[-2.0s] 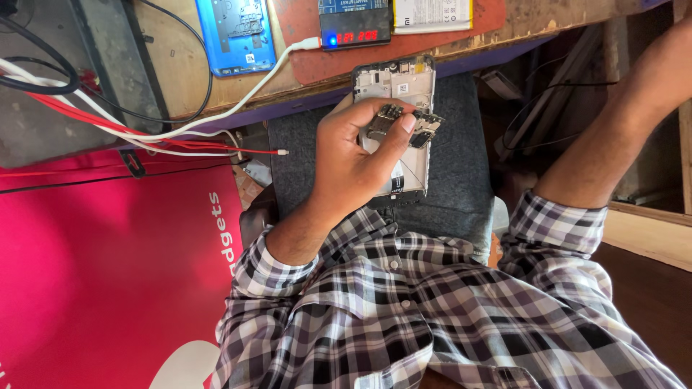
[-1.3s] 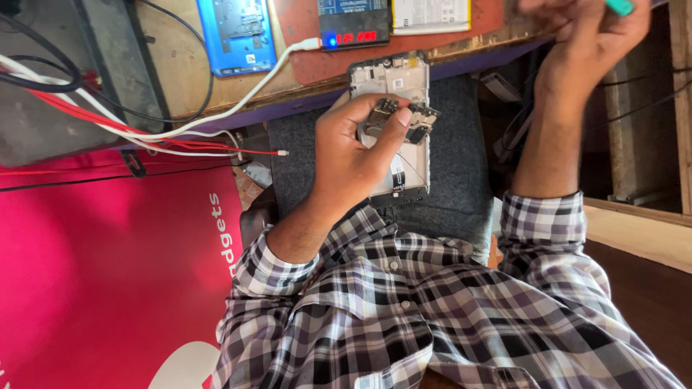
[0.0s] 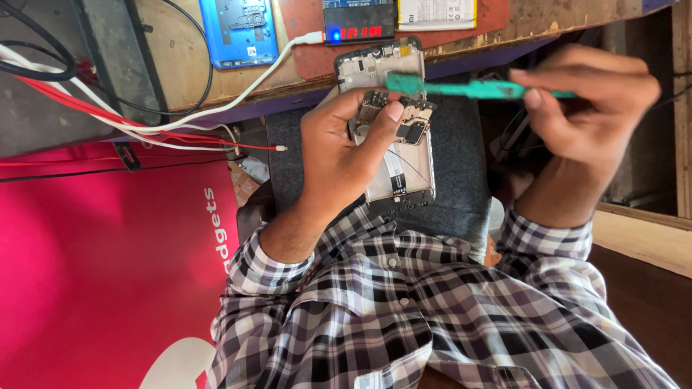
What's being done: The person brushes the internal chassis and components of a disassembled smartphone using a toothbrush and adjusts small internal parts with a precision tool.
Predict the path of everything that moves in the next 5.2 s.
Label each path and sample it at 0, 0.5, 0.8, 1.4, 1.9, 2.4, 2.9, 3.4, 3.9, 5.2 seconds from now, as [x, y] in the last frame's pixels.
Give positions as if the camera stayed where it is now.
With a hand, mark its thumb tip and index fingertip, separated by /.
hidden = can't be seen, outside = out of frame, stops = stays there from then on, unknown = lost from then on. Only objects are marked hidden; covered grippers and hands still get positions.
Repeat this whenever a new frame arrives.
disassembled smartphone chassis with circuit board: [387, 121] [378, 115] [386, 119] [387, 119] [389, 122] [400, 139] [389, 136] [384, 131] [361, 131] [394, 158]
teal toothbrush: [483, 90] [502, 94] [481, 102] [478, 106] [509, 80] [493, 95] [515, 96] [512, 83] [505, 58] [501, 122]
left hand: [396, 111]/[399, 98] [387, 104]/[386, 92] [399, 111]/[399, 95] [401, 113]/[401, 98] [406, 120]/[405, 107] [412, 142]/[416, 123] [404, 134]/[406, 119] [400, 130]/[399, 114] [375, 145]/[366, 129] [405, 179]/[398, 165]
right hand: [535, 91]/[531, 78] [543, 89]/[538, 72] [536, 102]/[528, 88] [536, 101]/[529, 88] [562, 89]/[553, 74] [547, 93]/[539, 87] [568, 97]/[559, 79] [581, 84]/[577, 62] [551, 86]/[550, 70] [477, 150]/[536, 96]

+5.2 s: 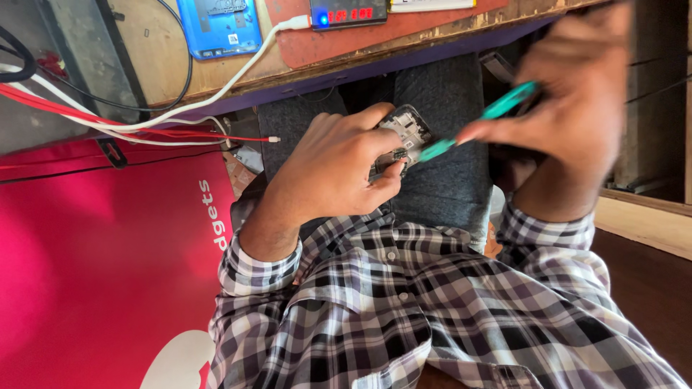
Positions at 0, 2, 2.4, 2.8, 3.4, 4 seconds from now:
disassembled smartphone chassis with circuit board: [385, 151] [367, 138] stops
teal toothbrush: [497, 109] hidden outside [668, 117] [660, 135] [663, 133]
stained squeeze bottle with nozzle: hidden hidden [633, 9] [570, 87] [555, 102] [560, 101]
left hand: [397, 173]/[389, 158] [386, 151]/[371, 139] [387, 141]/[378, 128] [389, 143]/[373, 131] [390, 147]/[381, 132] [391, 146]/[379, 134]

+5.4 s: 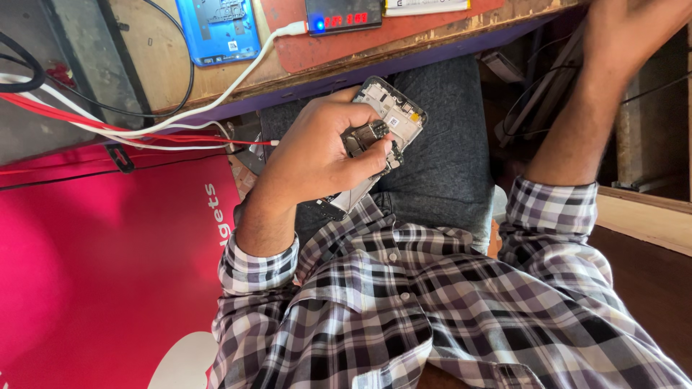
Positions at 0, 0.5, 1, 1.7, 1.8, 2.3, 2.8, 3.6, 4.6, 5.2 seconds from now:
disassembled smartphone chassis with circuit board: [370, 140] [370, 142] [368, 140] [382, 150] [384, 152] stops
teal toothbrush: hidden hidden hidden [488, 87] [484, 94] [478, 101] [498, 96] [486, 108] [497, 107] [493, 104]
left hand: [388, 149]/[382, 137] [389, 147]/[383, 135] [386, 147]/[377, 138] [398, 163]/[389, 149] [398, 165]/[390, 151] [399, 172]/[394, 155] [402, 172]/[394, 155] [401, 177]/[398, 157] [399, 180]/[396, 162] [400, 175]/[392, 160]

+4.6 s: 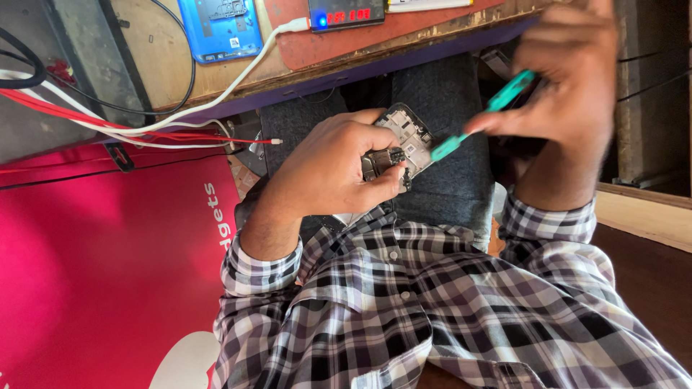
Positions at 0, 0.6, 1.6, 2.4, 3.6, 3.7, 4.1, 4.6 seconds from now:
teal toothbrush: [497, 103] [494, 100] [484, 103] [497, 98] [470, 109] [493, 98] [500, 96] [470, 111]

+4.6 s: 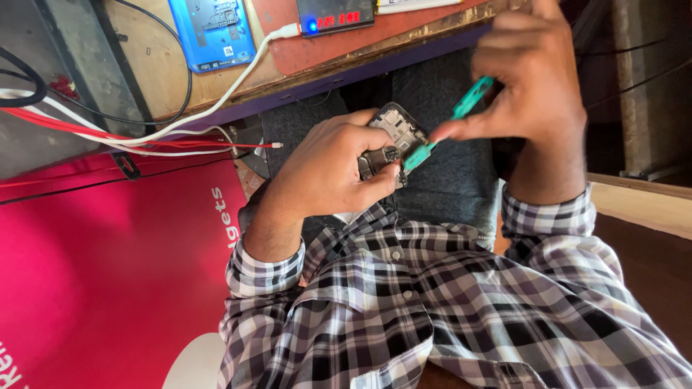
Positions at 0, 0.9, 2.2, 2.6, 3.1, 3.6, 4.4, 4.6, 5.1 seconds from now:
disassembled smartphone chassis with circuit board: [381, 156] [389, 153] [433, 100] [372, 80] [380, 87] [377, 88] [384, 93] [365, 87] [390, 99]
teal toothbrush: [464, 108] [483, 87] [606, 74] [473, 58] [453, 58] [441, 79] [435, 75] [483, 56] [475, 49]
left hand: [395, 171]/[391, 156] [399, 172]/[390, 152] [422, 145]/[419, 132] [377, 109]/[371, 92] [374, 109]/[369, 98] [379, 107]/[372, 93] [377, 110]/[372, 93] [367, 105]/[360, 91] [386, 116]/[380, 98]
right hand: [455, 131]/[509, 77] [455, 119]/[531, 64] [502, 58]/[499, 74] [496, 60]/[489, 48] [481, 49]/[460, 50] [482, 61]/[467, 66] [476, 57]/[462, 66] [504, 53]/[491, 54] [487, 56]/[480, 53]

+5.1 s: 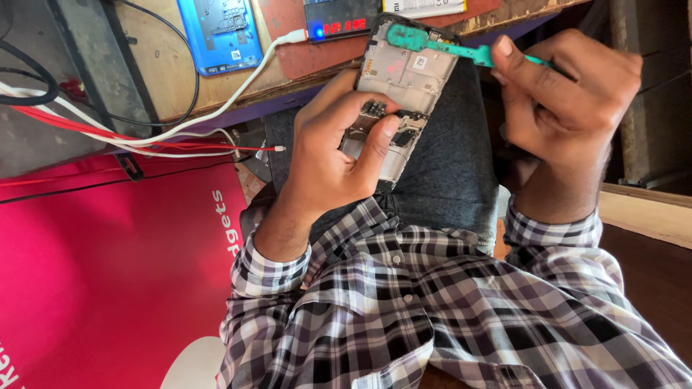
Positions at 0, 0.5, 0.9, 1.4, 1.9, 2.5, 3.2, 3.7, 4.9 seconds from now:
disassembled smartphone chassis with circuit board: [397, 103] [372, 92] [361, 89] [341, 91] [331, 85] [308, 73] [307, 72] [310, 73] [342, 86]
teal toothbrush: [481, 55] [474, 81] [477, 79] [471, 82] [463, 103] [460, 130] [462, 126] [458, 144] [432, 145]
left hand: [392, 119]/[388, 102] [372, 108]/[366, 94] [358, 107]/[351, 93] [333, 98]/[334, 85] [319, 84]/[321, 76] [290, 70]/[295, 64] [286, 67]/[291, 53] [286, 65]/[297, 57] [318, 74]/[336, 70]
right hand: [492, 62]/[486, 59] [492, 81]/[486, 75] [499, 82]/[495, 73] [496, 84]/[489, 70] [489, 103]/[480, 95] [481, 126]/[477, 126] [476, 125]/[480, 122] [482, 132]/[480, 132] [457, 130]/[437, 143]

